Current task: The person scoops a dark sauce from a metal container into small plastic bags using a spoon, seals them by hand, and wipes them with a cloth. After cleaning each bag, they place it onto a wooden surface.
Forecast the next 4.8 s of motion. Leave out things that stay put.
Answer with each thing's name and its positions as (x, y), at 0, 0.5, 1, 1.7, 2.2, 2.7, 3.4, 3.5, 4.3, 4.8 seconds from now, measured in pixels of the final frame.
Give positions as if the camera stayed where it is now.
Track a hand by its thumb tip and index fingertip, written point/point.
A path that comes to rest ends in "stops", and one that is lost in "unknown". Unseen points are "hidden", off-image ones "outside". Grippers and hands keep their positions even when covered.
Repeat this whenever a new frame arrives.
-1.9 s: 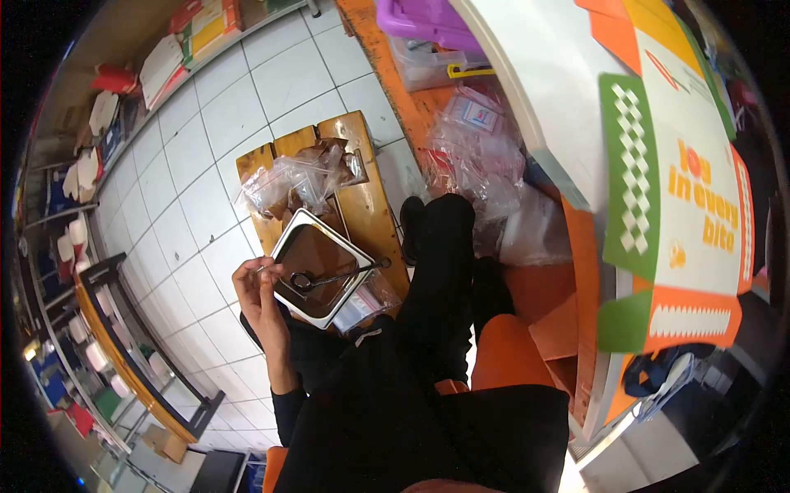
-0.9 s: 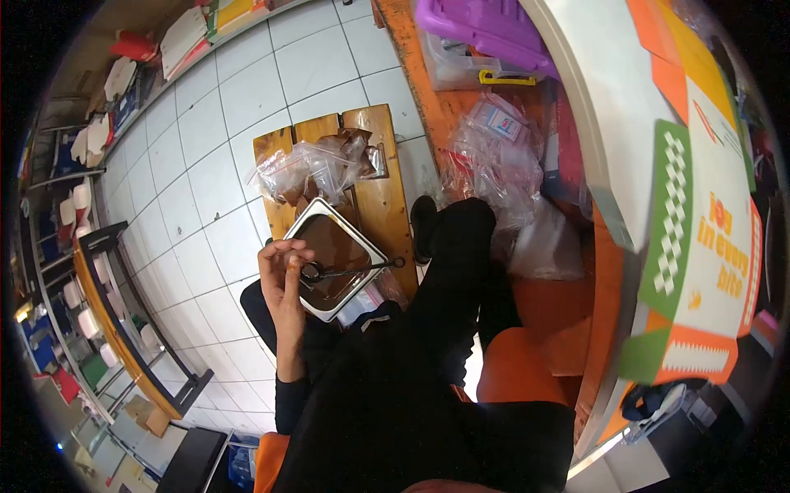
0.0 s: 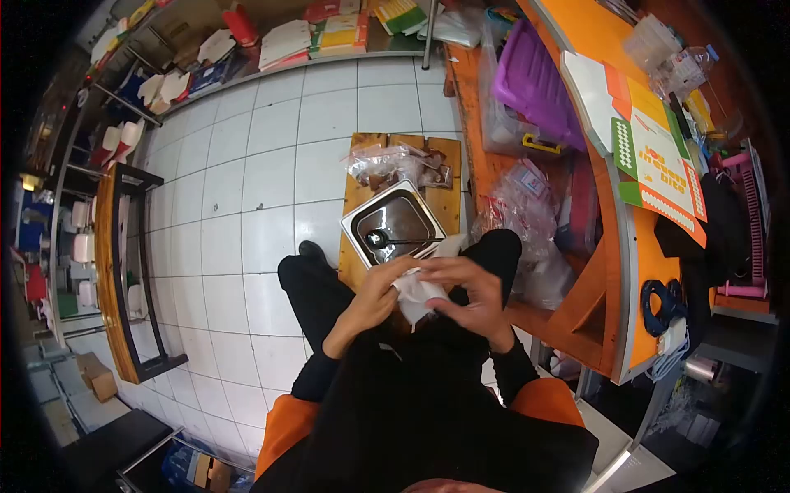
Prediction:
white tissue: (416, 293) (392, 290) (376, 309) hidden hidden (394, 310) (411, 317) stops
left hand: (401, 281)/(418, 261) (383, 288)/(392, 278) (379, 303)/(375, 303) (357, 290)/(355, 271) (367, 285)/(377, 267) (392, 302)/(395, 293) (386, 280)/(391, 270) (390, 290)/(396, 278) (414, 298)/(410, 264) (412, 296)/(407, 265)
right hand: (429, 296)/(432, 273) (404, 308)/(394, 293) (386, 329)/(381, 308) (412, 312)/(408, 296) (418, 285)/(419, 274) (397, 310)/(391, 300) (435, 266)/(440, 263) (436, 268)/(442, 266) (425, 274)/(422, 274) (417, 284)/(415, 276)

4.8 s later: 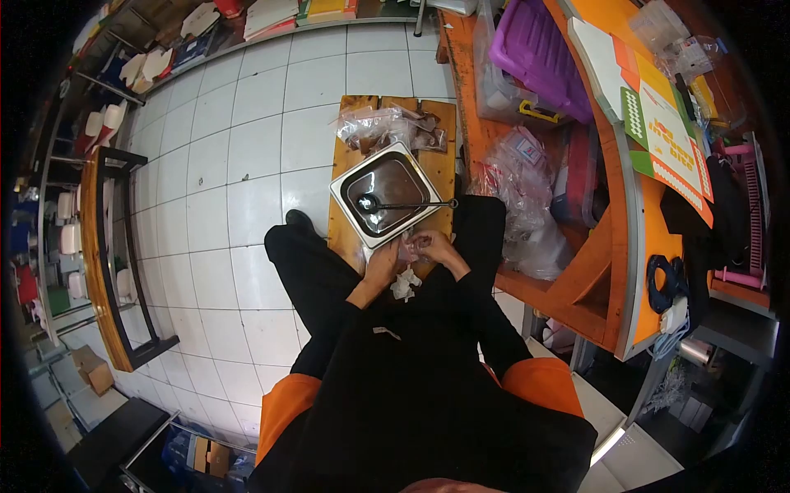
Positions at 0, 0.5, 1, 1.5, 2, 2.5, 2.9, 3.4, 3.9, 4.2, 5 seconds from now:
small black ladle: (400, 206) (400, 206) (400, 206) (400, 206) (400, 206) (400, 206) (400, 206) (400, 206) (399, 204) (407, 216) (429, 211)
small clear zip bag: hidden (415, 243) (408, 250) (388, 251) (386, 227) (396, 220) (398, 232) (363, 221) (330, 196) (332, 191) (338, 184)
left hand: (405, 264)/(400, 231) (399, 261)/(394, 232) (407, 248)/(415, 243) (383, 243)/(383, 248) (379, 238)/(368, 223) (391, 231)/(392, 190) (391, 240)/(395, 212) (370, 238)/(355, 203) (309, 179)/(339, 179) (314, 174)/(345, 175) (319, 171)/(347, 171)
right hand: (410, 251)/(408, 243) (425, 239)/(428, 234) (422, 251)/(418, 236) (389, 246)/(393, 237) (398, 225)/(404, 221) (399, 235)/(398, 225) (388, 249)/(381, 221) (404, 222)/(400, 200) (439, 201)/(432, 191) (439, 209)/(435, 205) (471, 215)/(470, 206)

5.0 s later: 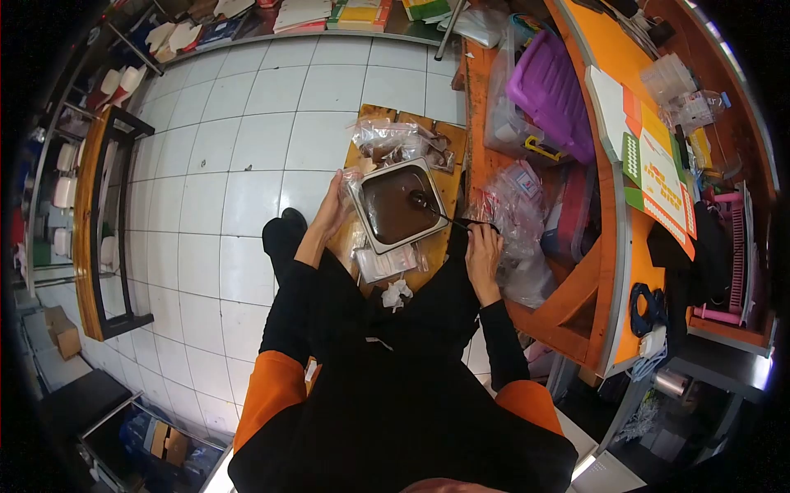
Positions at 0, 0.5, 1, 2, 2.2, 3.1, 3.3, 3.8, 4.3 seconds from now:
small black ladle: (444, 217) (448, 228) (441, 225) (433, 215) (433, 216) (407, 205) (404, 213) (410, 213) (415, 205)
small clear zip bag: (351, 185) (357, 185) (348, 186) (342, 190) (353, 188) (384, 189) (381, 192) (380, 192) (358, 190)
left hand: (336, 169)/(361, 174) (345, 168)/(370, 175) (335, 170)/(360, 174) (361, 200)/(345, 168) (370, 198)/(354, 165) (404, 202)/(378, 162) (404, 203)/(379, 158) (403, 204)/(378, 157) (376, 205)/(348, 163)
right hand: (471, 233)/(472, 225) (468, 240)/(467, 233) (457, 240)/(457, 236) (467, 231)/(466, 222) (472, 232)/(470, 222) (480, 227)/(478, 215) (479, 230)/(473, 214) (476, 234)/(470, 217) (455, 231)/(455, 222)

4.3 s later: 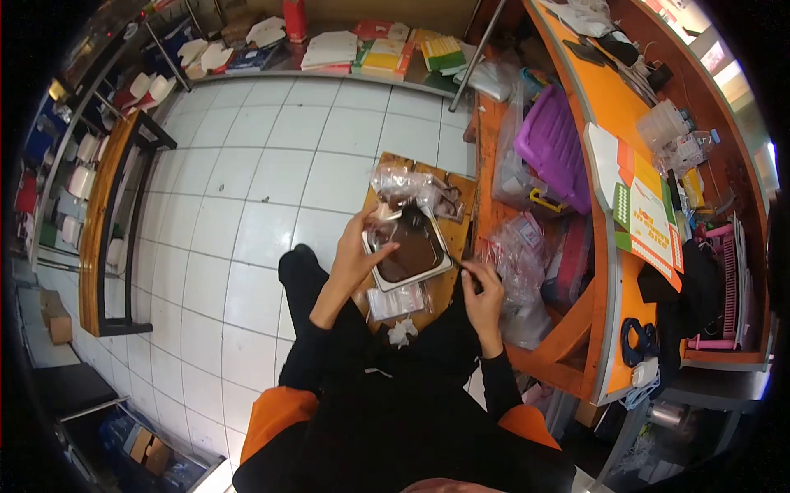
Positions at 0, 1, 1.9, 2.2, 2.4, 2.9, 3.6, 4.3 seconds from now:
small black ladle: (436, 245) hidden (417, 260) stops
small clear zip bag: (381, 230) (403, 267) (399, 264) (401, 260) (401, 261) (447, 204) stops
left hand: (395, 246)/(374, 206) (406, 258)/(405, 252) (391, 251)/(390, 249) (407, 250)/(404, 250) (400, 245)/(396, 244) (386, 242)/(380, 227) (374, 257)/(375, 249) (384, 325)/(384, 310)
right hand: (464, 273)/(464, 266) (414, 262)/(419, 253) (425, 271)/(430, 263) (415, 259)/(424, 251) (420, 264)/(426, 259) (467, 206)/(471, 205) (416, 305)/(427, 296) (424, 294)/(424, 289)

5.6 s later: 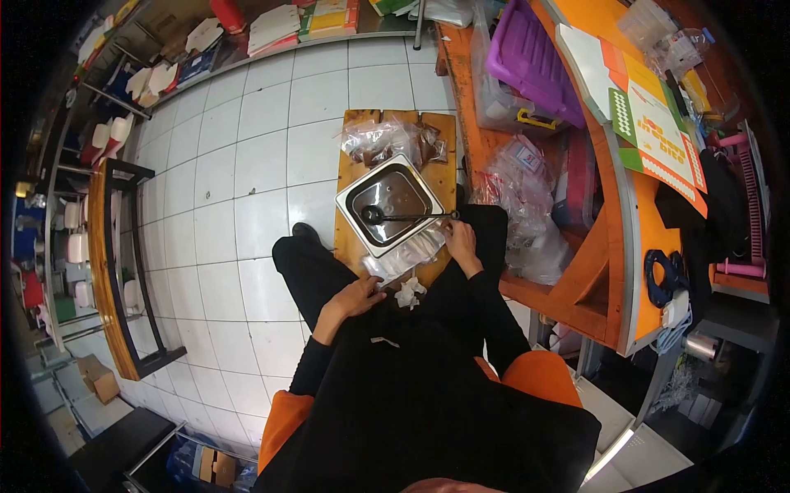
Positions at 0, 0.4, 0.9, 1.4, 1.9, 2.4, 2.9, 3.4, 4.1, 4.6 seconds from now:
small clear zip bag: (427, 239) (432, 236) (441, 238) (394, 264) (396, 264) (379, 253) (385, 226) (398, 232) stops
left hand: (386, 295)/(382, 281) (406, 283)/(411, 275) (399, 288)/(406, 278) (364, 259)/(372, 253) (391, 256)/(403, 259) (378, 244)/(375, 247) (396, 237)/(373, 185) (391, 239)/(398, 193) (391, 244)/(398, 201) (391, 253)/(397, 203)
right hand: (440, 228)/(444, 224) (450, 232)/(453, 228) (459, 232)/(462, 229) (424, 258)/(427, 252) (404, 267)/(406, 255) (384, 254)/(389, 250) (396, 227)/(404, 223) (395, 237)/(390, 219) (393, 239)/(386, 216) (389, 241)/(384, 215)

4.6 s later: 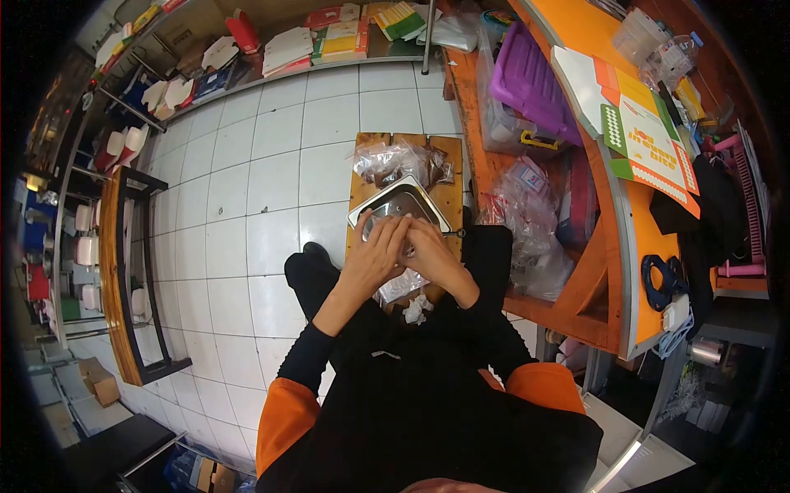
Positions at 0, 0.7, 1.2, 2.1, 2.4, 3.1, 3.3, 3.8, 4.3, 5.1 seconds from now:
small black ladle: (411, 234) (411, 234) (418, 219) (446, 226) (449, 228) (453, 242) (446, 243) (438, 236) (427, 226) (419, 210)
small clear zip bag: (406, 246) (357, 237) (343, 231) (345, 220) (352, 215) (363, 214) (362, 213) (347, 216) (339, 216) (375, 211)
left hand: (400, 267)/(406, 218) (368, 247)/(357, 224) (335, 219)/(344, 225) (329, 206)/(360, 208) (333, 203)/(363, 205) (345, 200)/(373, 204) (344, 200)/(372, 203) (332, 202)/(360, 203) (349, 217)/(344, 201) (396, 220)/(362, 181)
right hand: (399, 255)/(394, 231) (429, 225)/(431, 216) (444, 227)/(440, 220) (479, 244)/(472, 230) (482, 246)/(477, 233) (480, 250)/(481, 245) (473, 252)/(475, 250) (462, 247)/(464, 245) (459, 237)/(460, 233) (459, 233)/(460, 225)

